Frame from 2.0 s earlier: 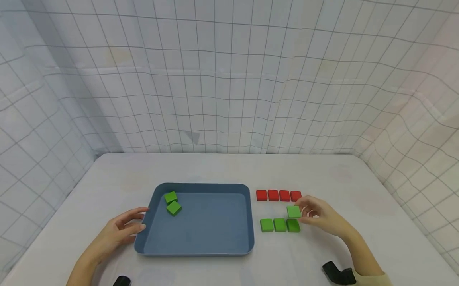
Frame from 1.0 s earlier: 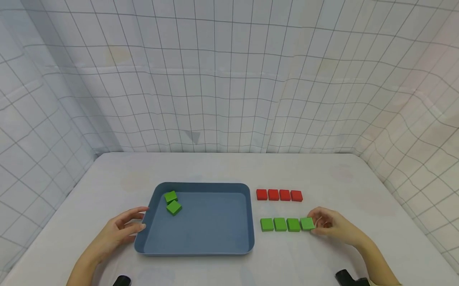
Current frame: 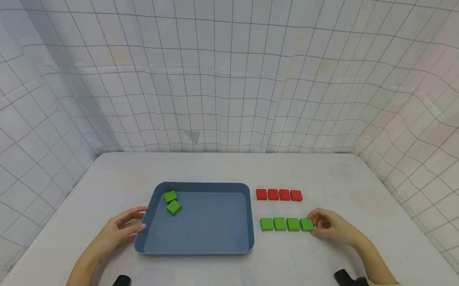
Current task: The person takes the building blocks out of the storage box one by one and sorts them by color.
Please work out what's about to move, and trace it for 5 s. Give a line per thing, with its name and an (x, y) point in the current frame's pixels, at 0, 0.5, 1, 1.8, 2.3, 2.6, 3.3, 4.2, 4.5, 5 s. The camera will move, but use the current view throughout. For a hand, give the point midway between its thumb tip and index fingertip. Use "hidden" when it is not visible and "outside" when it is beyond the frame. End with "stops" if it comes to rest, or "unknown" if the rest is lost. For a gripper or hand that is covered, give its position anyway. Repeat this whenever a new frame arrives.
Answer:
green block: (174, 207) (174, 207) (174, 207) (174, 207) (174, 207) (174, 207) (174, 207) (174, 207) (179, 204) (187, 195)
right hand: (302, 226) (291, 208) (242, 192) (191, 190) (175, 198) (170, 203) (169, 206) (170, 206) (175, 204) (184, 195)

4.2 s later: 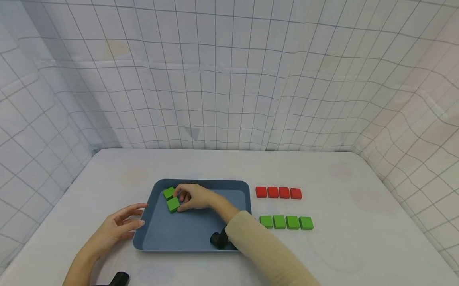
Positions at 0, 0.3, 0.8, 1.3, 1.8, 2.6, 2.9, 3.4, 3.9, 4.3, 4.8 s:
green block: (173, 204) (178, 202) (186, 192) (200, 193) (225, 189) (264, 202) (277, 206) (300, 212) (318, 217) (321, 221) (320, 223)
right hand: (169, 204) (174, 201) (183, 193) (196, 194) (221, 191) (259, 202) (272, 209) (294, 214) (313, 218) (315, 222) (315, 224)

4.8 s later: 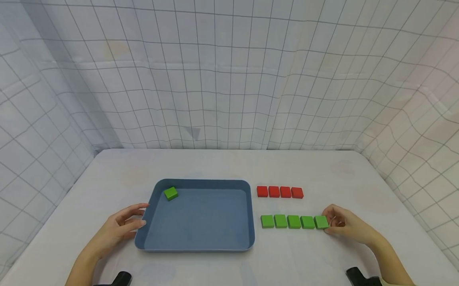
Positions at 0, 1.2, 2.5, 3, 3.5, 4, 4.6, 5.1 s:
right hand: (316, 223) (307, 207) (200, 179) (177, 182) (166, 187) (165, 192) (164, 193) (164, 197)

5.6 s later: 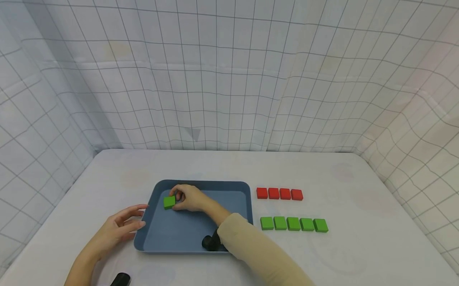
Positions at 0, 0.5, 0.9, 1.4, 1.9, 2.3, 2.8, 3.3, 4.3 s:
green block: (169, 202) (169, 201) (172, 195) (178, 194) (191, 192) (209, 188) (236, 190) (264, 196) (322, 212)
right hand: (164, 202) (163, 201) (167, 196) (172, 195) (185, 194) (203, 191) (230, 191) (258, 198) (315, 213)

